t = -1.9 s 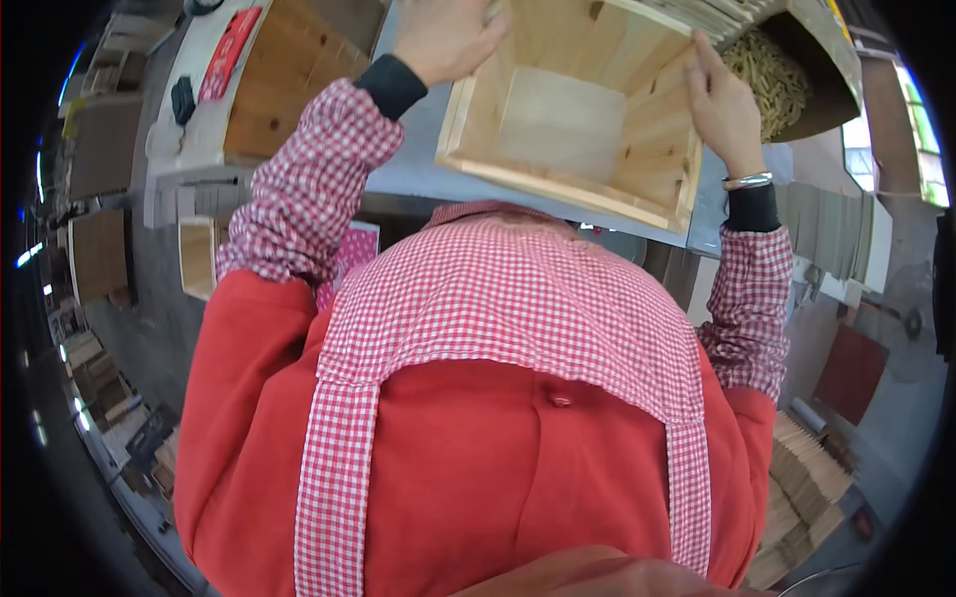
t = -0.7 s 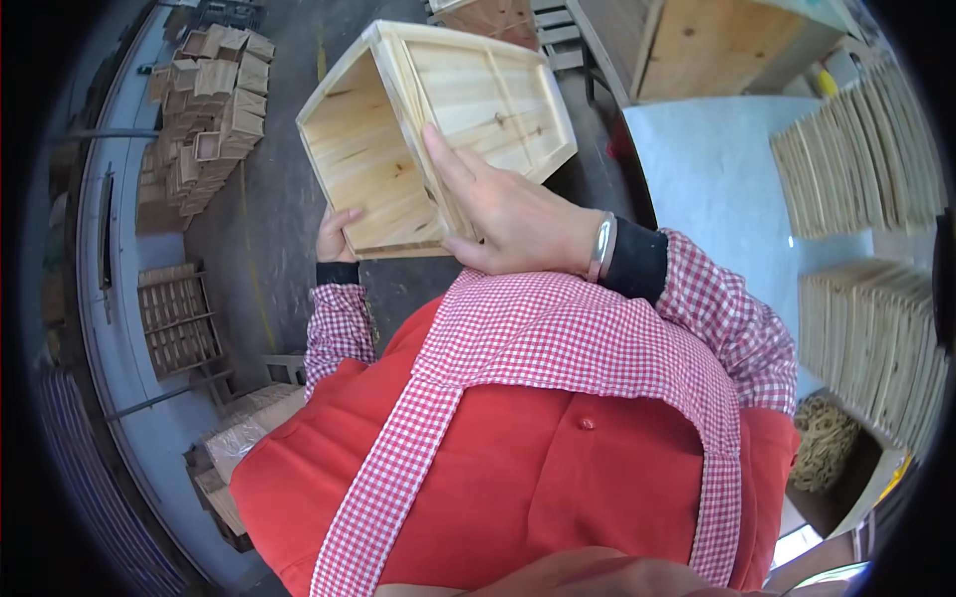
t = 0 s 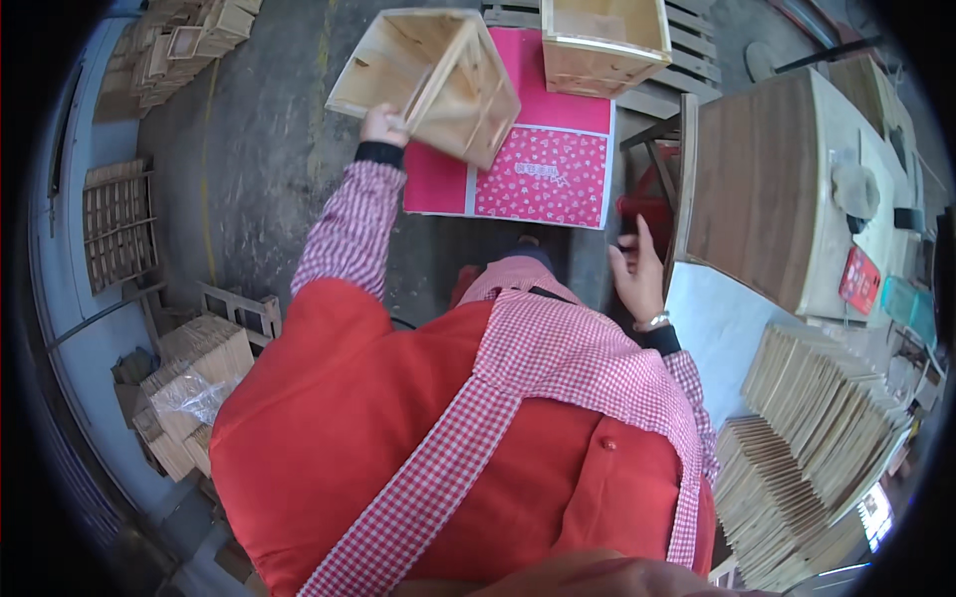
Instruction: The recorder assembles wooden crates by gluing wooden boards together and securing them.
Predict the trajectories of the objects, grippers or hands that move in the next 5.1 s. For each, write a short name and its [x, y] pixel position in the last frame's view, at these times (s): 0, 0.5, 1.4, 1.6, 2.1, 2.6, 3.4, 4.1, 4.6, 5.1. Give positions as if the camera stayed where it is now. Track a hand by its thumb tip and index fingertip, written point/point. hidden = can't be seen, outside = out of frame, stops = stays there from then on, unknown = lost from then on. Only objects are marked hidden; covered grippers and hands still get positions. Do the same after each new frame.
wooden crate: [426, 87] [462, 62] [624, 48] stops
wooden crate: [602, 45] [602, 45] [677, 92] [703, 108] [722, 96] [726, 90] [725, 91] [731, 90] [732, 91] [728, 103]
left hand: [388, 109]/[390, 106] [487, 59]/[480, 58] [622, 187]/[605, 165] [665, 170]/[633, 137] [693, 120]/[640, 96] [624, 129]/[624, 133] [626, 130]/[617, 123] [624, 118]/[625, 112] [639, 97]/[635, 110] [624, 138]/[635, 148]
right hand: [610, 254]/[634, 217] [633, 308]/[648, 290] [731, 44]/[742, 37] [766, 30]/[774, 26] [793, 10]/[798, 15] [791, 8]/[793, 7] [790, 13]/[794, 10] [803, 13]/[810, 16] [804, 22]/[806, 20] [795, 44]/[804, 40]

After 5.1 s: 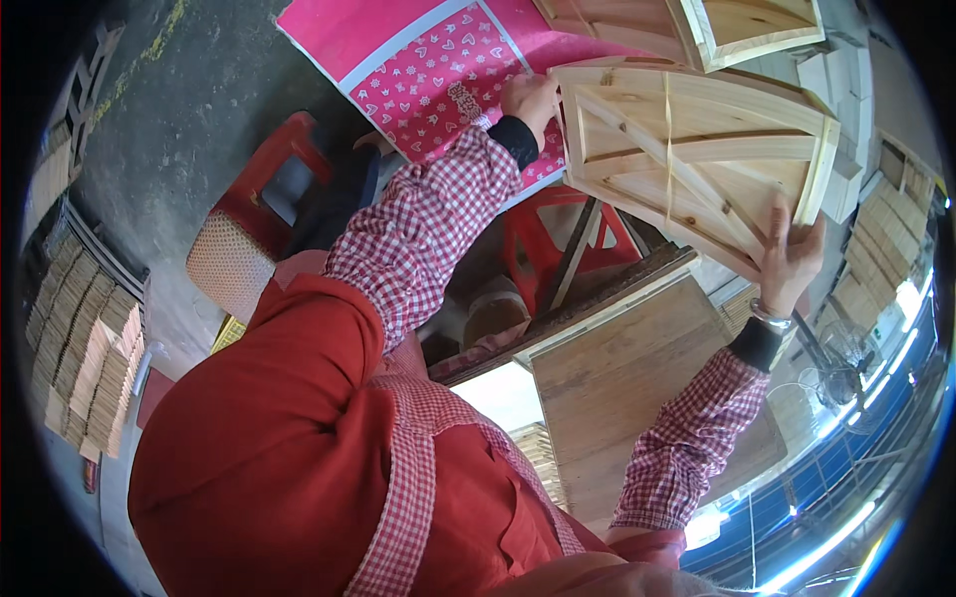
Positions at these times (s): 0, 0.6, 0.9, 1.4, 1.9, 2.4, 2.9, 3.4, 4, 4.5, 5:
wooden crate: [687, 28] [687, 28] [687, 28] [687, 28] [687, 28] outside [175, 14] stops
wooden crate: [690, 155] [679, 146] [699, 133] [700, 93] [683, 96] [643, 56] [616, 27] outside stops
left hand: [557, 72]/[556, 87] [557, 84]/[556, 86] [600, 114]/[591, 102] [486, 159]/[486, 157] outside outside outside [426, 117]/[435, 143] [327, 45]/[305, 54] [502, 162]/[492, 162] [501, 161]/[486, 163]
right hand: [783, 200]/[790, 206] [747, 184]/[766, 209] [737, 176]/[757, 201] [681, 135]/[701, 147] [652, 130]/[671, 124] [613, 70]/[627, 57] [597, 12]/[641, 5] [451, 129]/[451, 116] [303, 220]/[304, 224] [362, 180]/[360, 179] [478, 317]/[480, 317]

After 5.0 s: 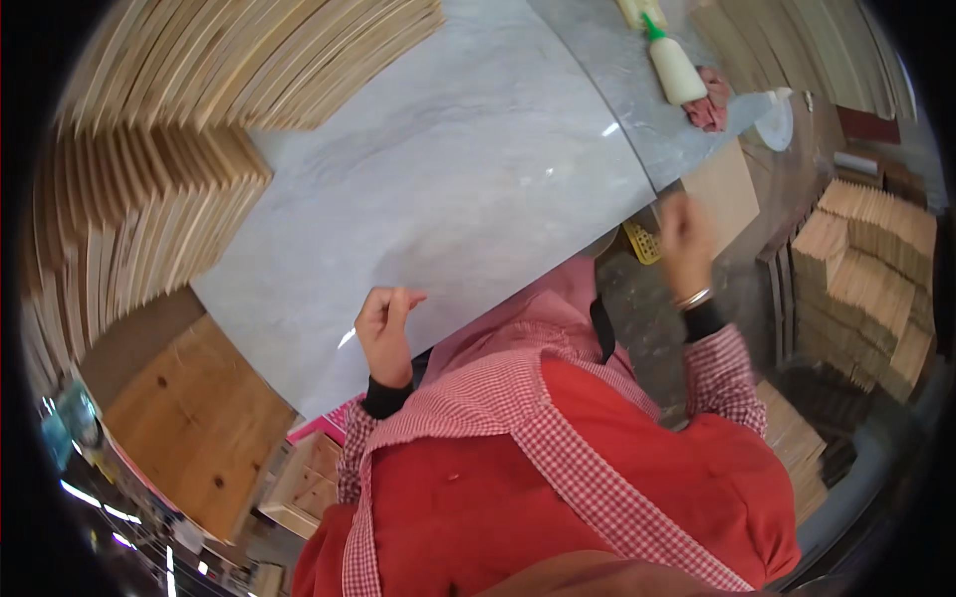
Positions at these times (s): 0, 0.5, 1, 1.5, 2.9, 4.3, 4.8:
pink rag: [710, 100] [750, 125] [346, 300] [448, 117] [731, 163] stops
pale grooved wooden board: hidden hidden hidden hidden hidden [393, 471] [432, 358]
knotty striped wooden board: hidden hidden hidden hidden hidden [419, 475] [447, 357]
left hand: [397, 291]/[411, 304] [431, 385]/[454, 399] [436, 433]/[459, 440] [444, 440]/[463, 444] unknown
right hand: [670, 209]/[671, 204] [738, 140]/[747, 124] [371, 328]/[360, 330] [439, 159]/[431, 150] [760, 202]/[775, 184] [617, 389]/[621, 383] [422, 269]/[412, 247]

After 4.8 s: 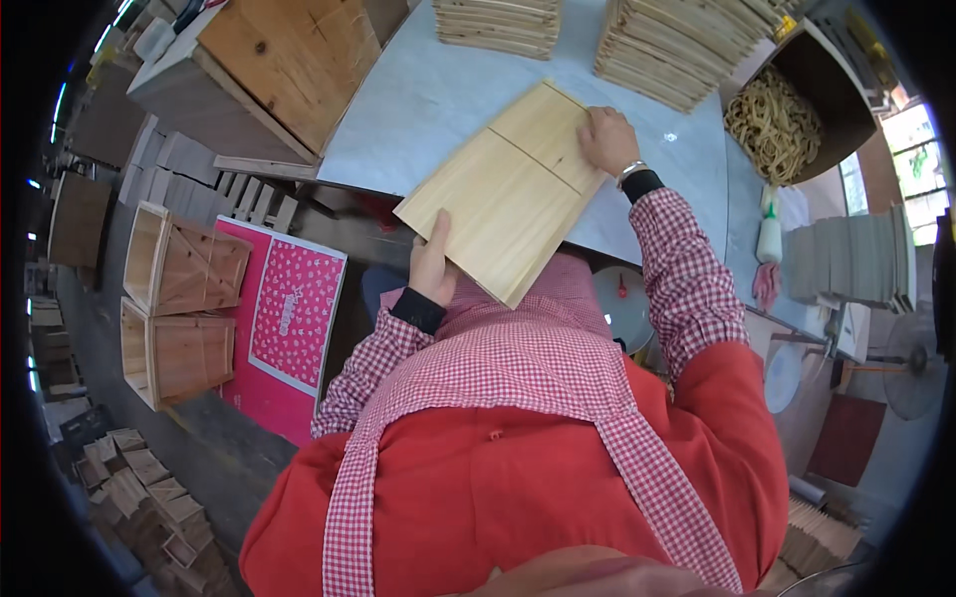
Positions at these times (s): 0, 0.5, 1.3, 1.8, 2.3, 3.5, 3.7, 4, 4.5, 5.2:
white glue bottle with green nozzle: [769, 236] [769, 236] [764, 205] [757, 172] [603, 100] [547, 86] [568, 97] [611, 133] [490, 144] [600, 207]
pale grooved wooden board: [505, 191] [516, 180] [487, 184] [470, 187] [474, 184] [471, 189] [471, 192] [464, 196] [452, 210] [472, 195]
knotty striped wooden board: [515, 203] [526, 193] [547, 199] stops
right hand: [585, 123]/[592, 109] [564, 108]/[579, 96] [762, 205]/[779, 217] [752, 176]/[766, 183] [597, 99]/[627, 94] [543, 89]/[572, 73] [564, 102]/[587, 81] [607, 137]/[631, 114] [484, 149]/[514, 125] [599, 212]/[621, 187]

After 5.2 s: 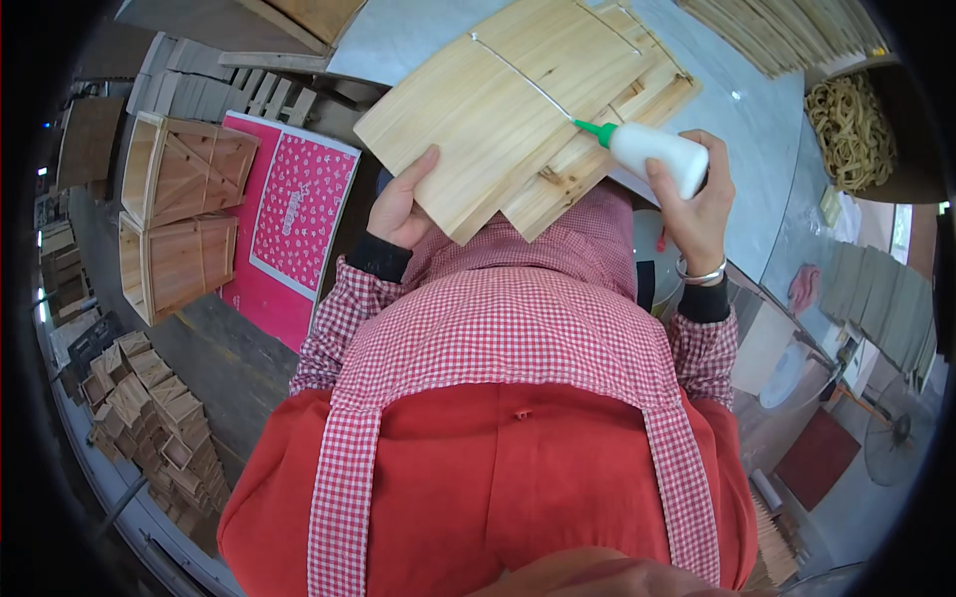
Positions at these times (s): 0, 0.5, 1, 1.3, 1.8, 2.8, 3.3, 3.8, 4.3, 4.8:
white glue bottle with green nozzle: [654, 154] [718, 108] [686, 131] [630, 157] [593, 179] [794, 204] [813, 243] [782, 188] [640, 62] [614, 76]
pale grooved wooden board: [500, 107] [499, 106] [498, 104] [491, 86] [488, 75] [496, 9] hidden hidden hidden hidden
knotty striped wooden board: [595, 137] [595, 137] [595, 137] [595, 137] [595, 137] [595, 137] [595, 137] [595, 137] [545, 115] [543, 124]
right hand: [654, 161]/[685, 139] [730, 106]/[735, 116] [698, 131]/[708, 131] [637, 161]/[660, 145] [594, 187]/[633, 158] [821, 227]/[815, 199] [829, 280]/[822, 253] [795, 203]/[793, 193] [642, 64]/[668, 60] [611, 80]/[643, 61]

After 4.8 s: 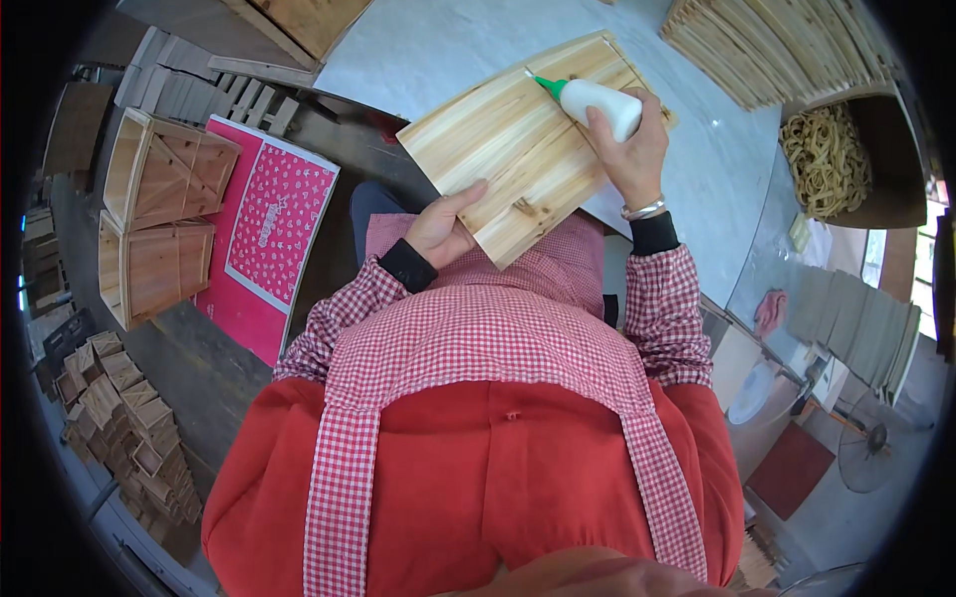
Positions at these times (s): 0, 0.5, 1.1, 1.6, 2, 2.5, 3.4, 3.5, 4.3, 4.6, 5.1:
white glue bottle with green nozzle: [596, 107] [671, 202] [728, 165] [677, 206] [620, 250] [656, 225] [757, 207] [754, 217] [747, 241] [754, 277] [781, 174]
knotty striped wooden board: [523, 149] hidden hidden [544, 117] [549, 122] [516, 70] [416, 70] stops
right hand: [593, 112]/[627, 93] [672, 206]/[699, 192] [741, 167]/[739, 176] [687, 209]/[696, 205] [625, 255]/[647, 237] [673, 240]/[683, 218] [780, 226]/[765, 207] [779, 236]/[763, 219] [772, 266]/[763, 244] [772, 304]/[764, 277] [801, 195]/[788, 178]

